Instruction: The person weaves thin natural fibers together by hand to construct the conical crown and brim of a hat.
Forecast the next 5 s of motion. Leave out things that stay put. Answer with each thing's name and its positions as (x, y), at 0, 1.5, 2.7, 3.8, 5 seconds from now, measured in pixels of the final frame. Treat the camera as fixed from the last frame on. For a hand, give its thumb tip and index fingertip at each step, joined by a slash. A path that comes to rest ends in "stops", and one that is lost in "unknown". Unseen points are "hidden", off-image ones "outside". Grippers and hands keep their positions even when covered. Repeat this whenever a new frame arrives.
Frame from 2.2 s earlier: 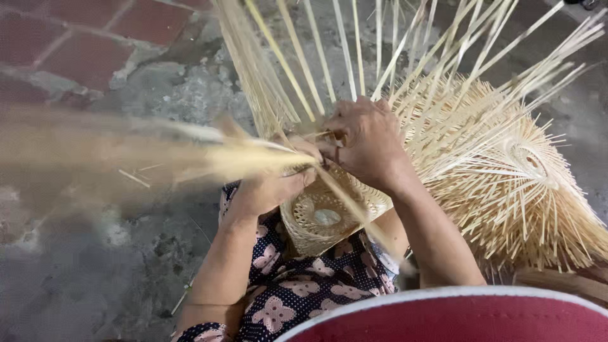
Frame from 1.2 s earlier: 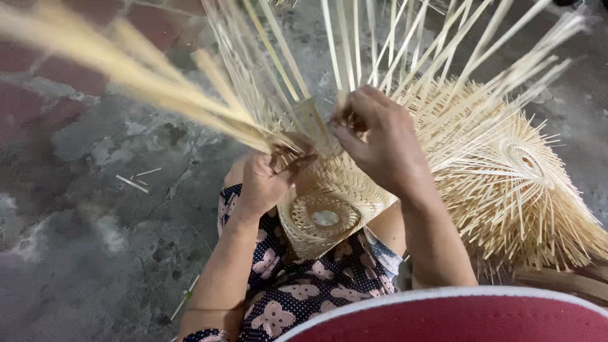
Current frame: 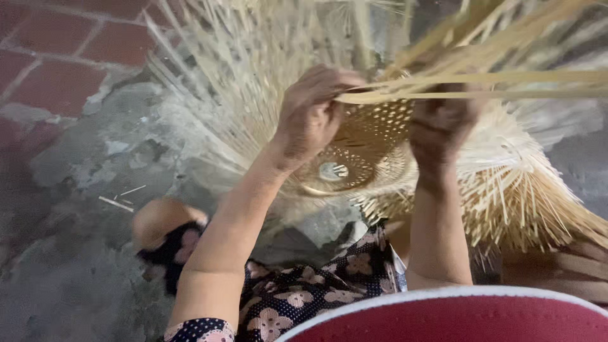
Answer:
partly woven bamboo hat with long loose strips: (361, 138) (342, 184) (338, 171) (344, 174) (343, 171)
left hand: (360, 98)/(364, 93) (357, 159)/(356, 146) (318, 151)/(304, 151) (342, 150)/(339, 140) (336, 153)/(334, 140)
right hand: (421, 84)/(416, 92) (384, 176)/(381, 172) (374, 141)/(375, 134) (377, 139)/(377, 126) (367, 140)/(370, 121)

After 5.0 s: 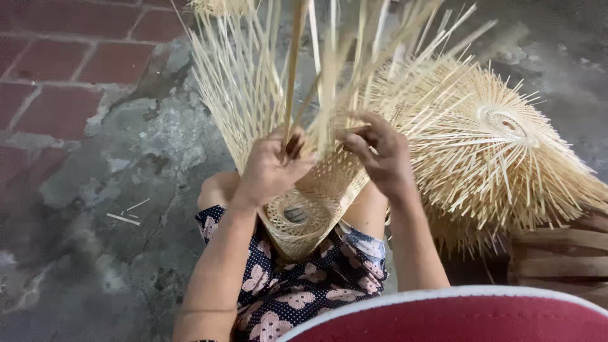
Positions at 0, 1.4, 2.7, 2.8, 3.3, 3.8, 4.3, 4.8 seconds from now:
partly woven bamboo hat with long loose strips: (325, 173) (300, 179) (320, 171) (318, 171) (316, 170) (305, 178) (306, 181) (310, 176)
left hand: (315, 156)/(312, 143) (301, 168)/(297, 157) (309, 169)/(309, 157) (305, 161)/(298, 138) (292, 161)/(278, 149) (284, 163)/(271, 156) (315, 147)/(311, 138) (291, 181)/(281, 148)
right hand: (345, 139)/(347, 120) (316, 157)/(316, 144) (344, 120)/(345, 116) (342, 128)/(341, 129) (340, 121)/(337, 100) (309, 157)/(312, 133) (401, 180)/(353, 161) (323, 118)/(318, 107)

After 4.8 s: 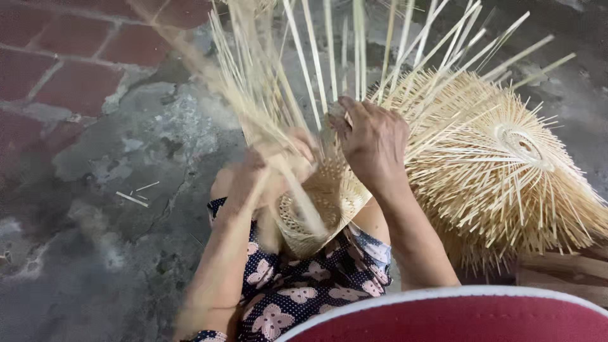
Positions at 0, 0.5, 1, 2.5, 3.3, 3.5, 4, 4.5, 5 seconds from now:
partly woven bamboo hat with long loose strips: (329, 176) (327, 176) (338, 173) (327, 175) (312, 172) (313, 171) (310, 176) (314, 177) (316, 176)
left hand: (311, 178)/(306, 145) (295, 153)/(304, 158) (310, 166)/(308, 158) (298, 159)/(292, 153) (285, 147)/(274, 136) (294, 153)/(284, 136) (289, 158)/(283, 152) (313, 136)/(306, 123) (290, 169)/(286, 154)
right hand: (347, 119)/(343, 108) (321, 152)/(325, 149) (345, 121)/(360, 98) (327, 119)/(341, 100) (342, 124)/(332, 107) (335, 119)/(329, 111) (302, 149)/(299, 127) (342, 163)/(331, 150) (316, 113)/(324, 97)

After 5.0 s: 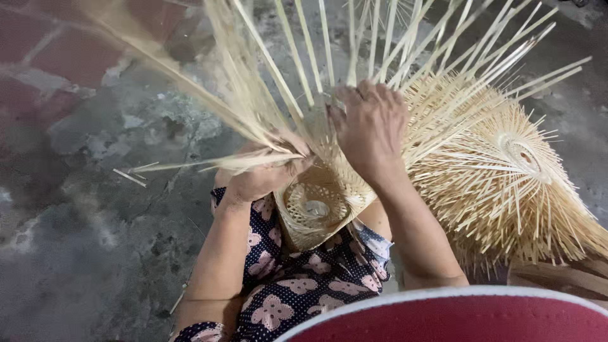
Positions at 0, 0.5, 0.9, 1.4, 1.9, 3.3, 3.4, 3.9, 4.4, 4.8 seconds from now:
partly woven bamboo hat with long loose strips: (330, 173) (324, 175) (323, 176) (324, 175) (322, 179) (369, 190) (368, 188) (377, 185) (373, 171) (372, 179)
left hand: (304, 164)/(301, 148) (286, 159)/(299, 154) (322, 134)/(313, 125) (302, 172)/(301, 161) (295, 165)/(291, 156) (383, 169)/(385, 166) (379, 166)/(383, 162) (393, 169)/(389, 167) (381, 152)/(374, 148) (386, 164)/(385, 158)
right hand: (335, 109)/(345, 93) (312, 141)/(316, 130) (345, 160)/(338, 143) (322, 108)/(333, 100) (297, 134)/(308, 129) (399, 147)/(417, 124) (398, 146)/(419, 122) (400, 132)/(409, 106) (410, 139)/(418, 133) (380, 151)/(389, 149)

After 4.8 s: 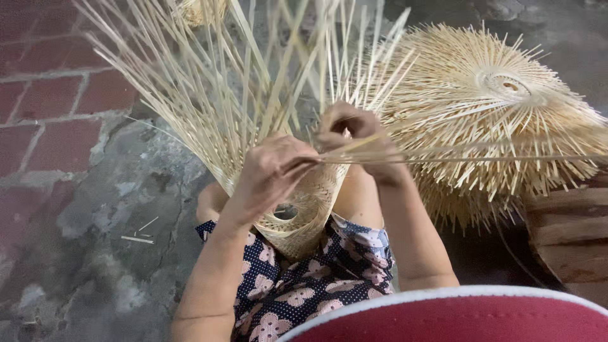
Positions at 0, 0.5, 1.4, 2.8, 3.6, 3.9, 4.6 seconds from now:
partly woven bamboo hat with long loose strips: (318, 176) (311, 173) (313, 168) (308, 187) (313, 184) (302, 173) (305, 179)
left hand: (322, 158)/(319, 152) (320, 140)/(305, 123) (313, 144)/(304, 117) (314, 164)/(307, 157) (317, 164)/(313, 150) (288, 166)/(287, 156) (307, 142)/(303, 127)
right hand: (321, 144)/(329, 139) (382, 204)/(379, 208) (342, 118)/(365, 87) (307, 145)/(306, 122) (317, 124)/(326, 108) (321, 127)/(325, 121) (349, 170)/(346, 154)

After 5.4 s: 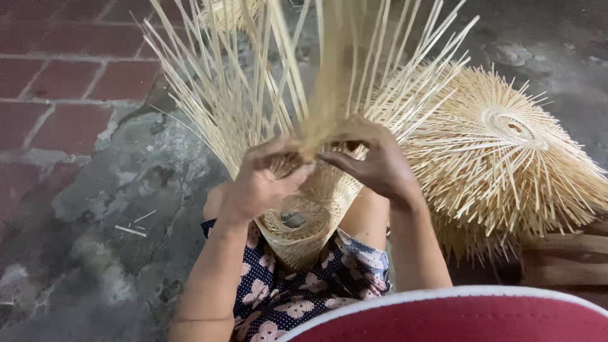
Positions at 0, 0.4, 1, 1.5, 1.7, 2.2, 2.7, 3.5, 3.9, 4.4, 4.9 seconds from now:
left hand: (309, 172)/(298, 137) (316, 170)/(318, 161) (318, 168)/(314, 157) (308, 179)/(305, 163) (308, 179)/(306, 170) (313, 152)/(304, 142) (311, 163)/(309, 156) (307, 168)/(290, 149) (300, 168)/(294, 157) (308, 144)/(310, 133) (292, 176)/(289, 172)
right hand: (323, 154)/(327, 139) (362, 174)/(354, 165) (337, 128)/(335, 124) (309, 150)/(313, 138) (328, 154)/(327, 148) (351, 147)/(343, 135) (343, 119)/(343, 112) (339, 130)/(342, 126) (306, 154)/(307, 144) (355, 179)/(342, 156) (317, 143)/(319, 126)

